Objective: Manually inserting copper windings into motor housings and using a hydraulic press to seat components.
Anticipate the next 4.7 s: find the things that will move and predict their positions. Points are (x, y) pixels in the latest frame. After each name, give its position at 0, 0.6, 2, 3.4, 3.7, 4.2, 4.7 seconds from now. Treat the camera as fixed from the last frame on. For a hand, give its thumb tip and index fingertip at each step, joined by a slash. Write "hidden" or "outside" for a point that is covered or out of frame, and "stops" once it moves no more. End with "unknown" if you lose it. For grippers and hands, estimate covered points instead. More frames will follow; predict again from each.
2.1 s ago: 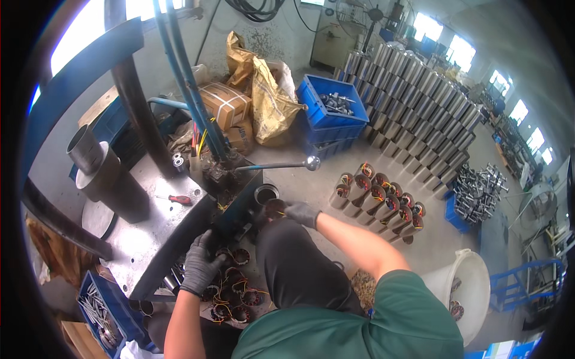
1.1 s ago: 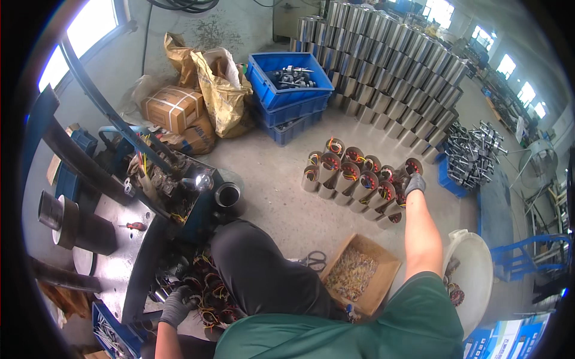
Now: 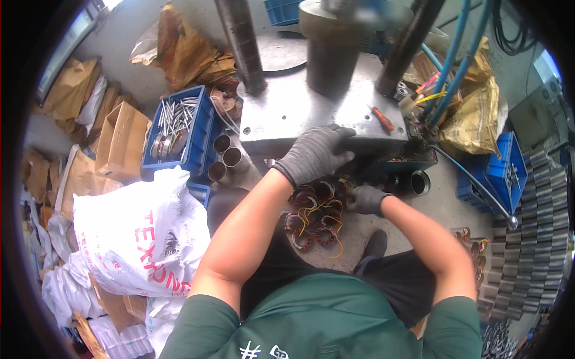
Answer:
copper-wound stator: hidden hidden (400, 165) (382, 167) (379, 169) (396, 174) (398, 171)
left hand: (348, 157)/(351, 133) (360, 142)/(360, 120) (381, 168)/(382, 147) (378, 168)/(372, 149) (373, 170)/(368, 152) (383, 199)/(394, 165) (373, 192)/(390, 171)
right hand: (348, 208)/(346, 197) (315, 189)/(319, 172) (422, 150)/(396, 149) (372, 189)/(385, 143) (366, 194)/(381, 145) (400, 176)/(388, 150) (407, 149)/(387, 142)

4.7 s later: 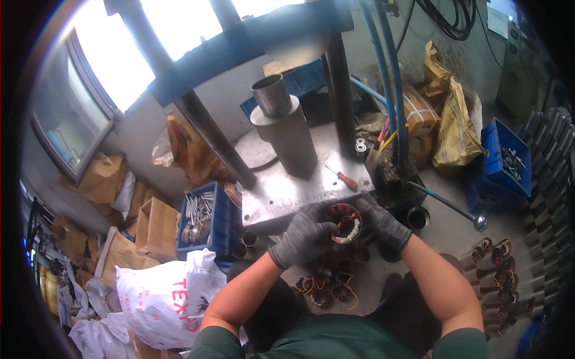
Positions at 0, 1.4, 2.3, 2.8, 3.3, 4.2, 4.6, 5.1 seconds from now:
copper-wound stator: (343, 223) (269, 74) (263, 74) stops
shiny steel motor housing: hidden hidden hidden (267, 306) (272, 304) (268, 309) (237, 258) (329, 198)
left hand: (338, 245)/(343, 224) (273, 83)/(261, 85) (244, 259)/(239, 251) (270, 327)/(262, 322) (233, 283)/(233, 283) (273, 310)/(254, 296) (237, 268)/(214, 251) (292, 201)/(292, 176)
right hand: (360, 201)/(352, 199) (341, 242)/(334, 237) (378, 254)/(369, 240) (379, 253)/(368, 239) (392, 244)/(384, 231) (373, 250)/(364, 238) (353, 247)/(345, 225) (348, 203)/(332, 188)

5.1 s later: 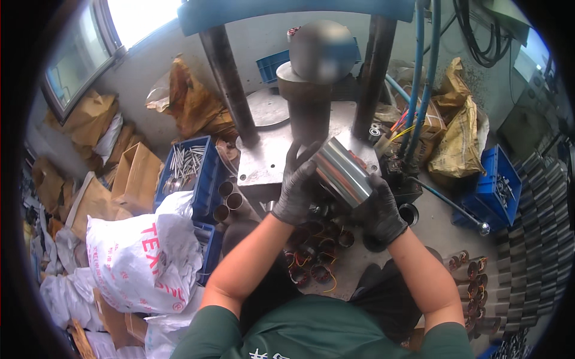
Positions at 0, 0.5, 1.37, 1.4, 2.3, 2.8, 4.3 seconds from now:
shiny steel motor housing: (341, 172) (331, 172) (295, 162) (294, 161) (256, 29) (273, 20) (301, 15)
press lever with ball knob: (449, 201) (449, 201) (448, 161) (447, 160) (480, 143) (447, 164) (450, 176)
left hand: (310, 166)/(309, 140) (316, 169)/(343, 166) (304, 170)/(304, 157) (299, 167)/(301, 155) (265, 17)/(255, 23) (276, 11)/(270, 16) (319, 42)/(295, 26)
right hand: (368, 180)/(348, 162) (346, 200)/(351, 175) (489, 138)/(497, 132) (487, 134)/(496, 128) (479, 131)/(496, 130) (481, 132)/(497, 129) (475, 150)/(475, 143)

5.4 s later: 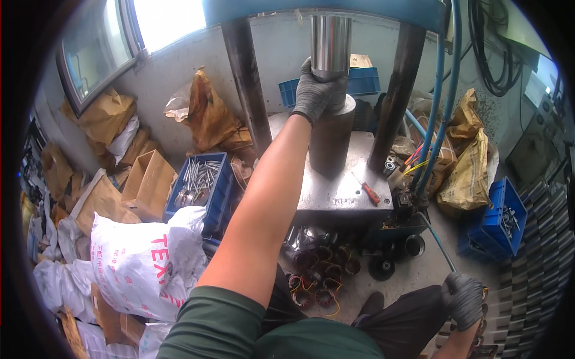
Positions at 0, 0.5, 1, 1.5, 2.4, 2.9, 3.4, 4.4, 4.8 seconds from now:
shiny steel motor housing: (331, 46) (330, 47) (329, 52) (332, 53) (333, 57) (330, 65) (329, 69) (330, 75) (330, 76)
press lever with ball knob: (439, 245) (440, 245) (440, 244) (458, 202) (439, 249) (440, 248) (439, 248) (441, 244) (442, 241)
left hand: (349, 76)/(322, 60) (348, 83)/(319, 61) (323, 66)/(325, 64) (333, 67)/(327, 63) (334, 68)/(334, 64) (344, 83)/(323, 66) (347, 81)/(321, 65) (344, 88)/(323, 79) (343, 91)/(323, 82)
right hand: (445, 285)/(449, 286) (450, 287)/(451, 284) (451, 282)/(452, 280) (485, 156)/(488, 149) (440, 290)/(448, 291) (442, 287)/(449, 291) (442, 287)/(449, 289) (452, 284)/(449, 276) (454, 281)/(451, 275)

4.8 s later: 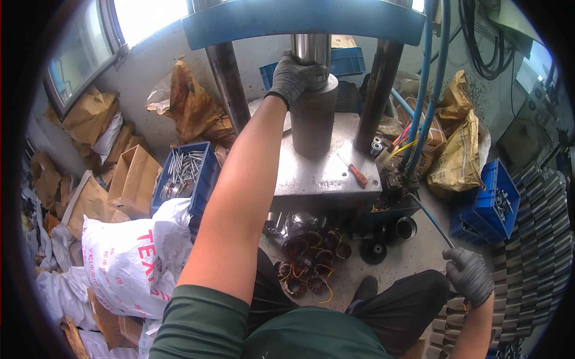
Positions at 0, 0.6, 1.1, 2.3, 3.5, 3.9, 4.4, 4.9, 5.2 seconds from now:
copper-wound stator: hidden hidden hidden hidden hidden hidden (302, 137) (391, 227) (421, 274)
shiny steel motor housing: (311, 56) (311, 57) (310, 57) (290, 147) (254, 141) (279, 145) (305, 150) (384, 228) (419, 273)
dull metal guide sleeve: hidden hidden hidden hidden (328, 174) (331, 78) (312, 69) stops
press lever with ball knob: (435, 223) (435, 222) (434, 221) (449, 186) (450, 218) stops
left hand: (326, 69)/(304, 62) (325, 70)/(305, 63) (325, 71)/(303, 63) (303, 152)/(289, 129) (252, 142)/(262, 139) (280, 144)/(290, 140) (299, 147)/(304, 141) (359, 234)/(368, 198) (330, 240)/(340, 220)
right hand: (449, 265)/(445, 259) (451, 262)/(448, 254) (455, 259)/(451, 248) (475, 149)/(487, 129) (339, 189)/(343, 165) (325, 93)/(337, 72) (323, 108)/(331, 98) (401, 228)/(396, 219) (421, 278)/(420, 280)

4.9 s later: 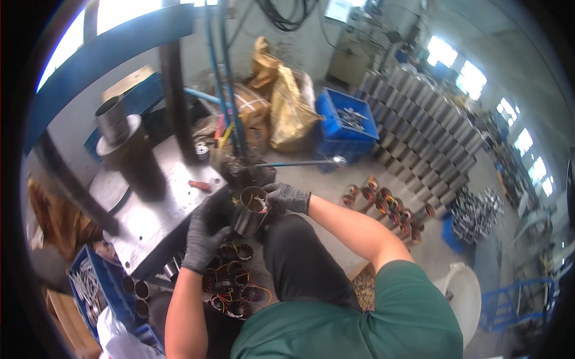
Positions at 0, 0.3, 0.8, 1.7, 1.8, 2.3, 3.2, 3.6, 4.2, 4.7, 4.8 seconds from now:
copper-wound stator: (255, 206) (321, 218) (412, 227) hidden hidden hidden hidden hidden hidden hidden hidden
shiny steel motor housing: (251, 210) (318, 219) (407, 230) hidden hidden hidden hidden hidden hidden hidden hidden
copper-wound stator: hidden hidden hidden hidden hidden hidden hidden (255, 249) (217, 211) (197, 218) (200, 219)
left hand: (233, 231)/(218, 198) (222, 253)/(215, 231) (226, 277)/(224, 258) (229, 275)/(227, 256) (226, 266)/(223, 249) (205, 242)/(195, 225) (214, 241)/(204, 223) (206, 234)/(196, 219) (195, 218)/(210, 221) (195, 223)/(203, 212) (204, 228)/(197, 210)
right hand: (266, 199)/(257, 196) (324, 221)/(324, 223) (407, 232)/(408, 231) (396, 219)/(393, 221) (370, 197)/(367, 195) (241, 243)/(239, 239) (251, 258)/(250, 250) (250, 258)/(254, 256) (221, 187)/(212, 198) (213, 212)/(208, 203) (216, 204)/(212, 202)

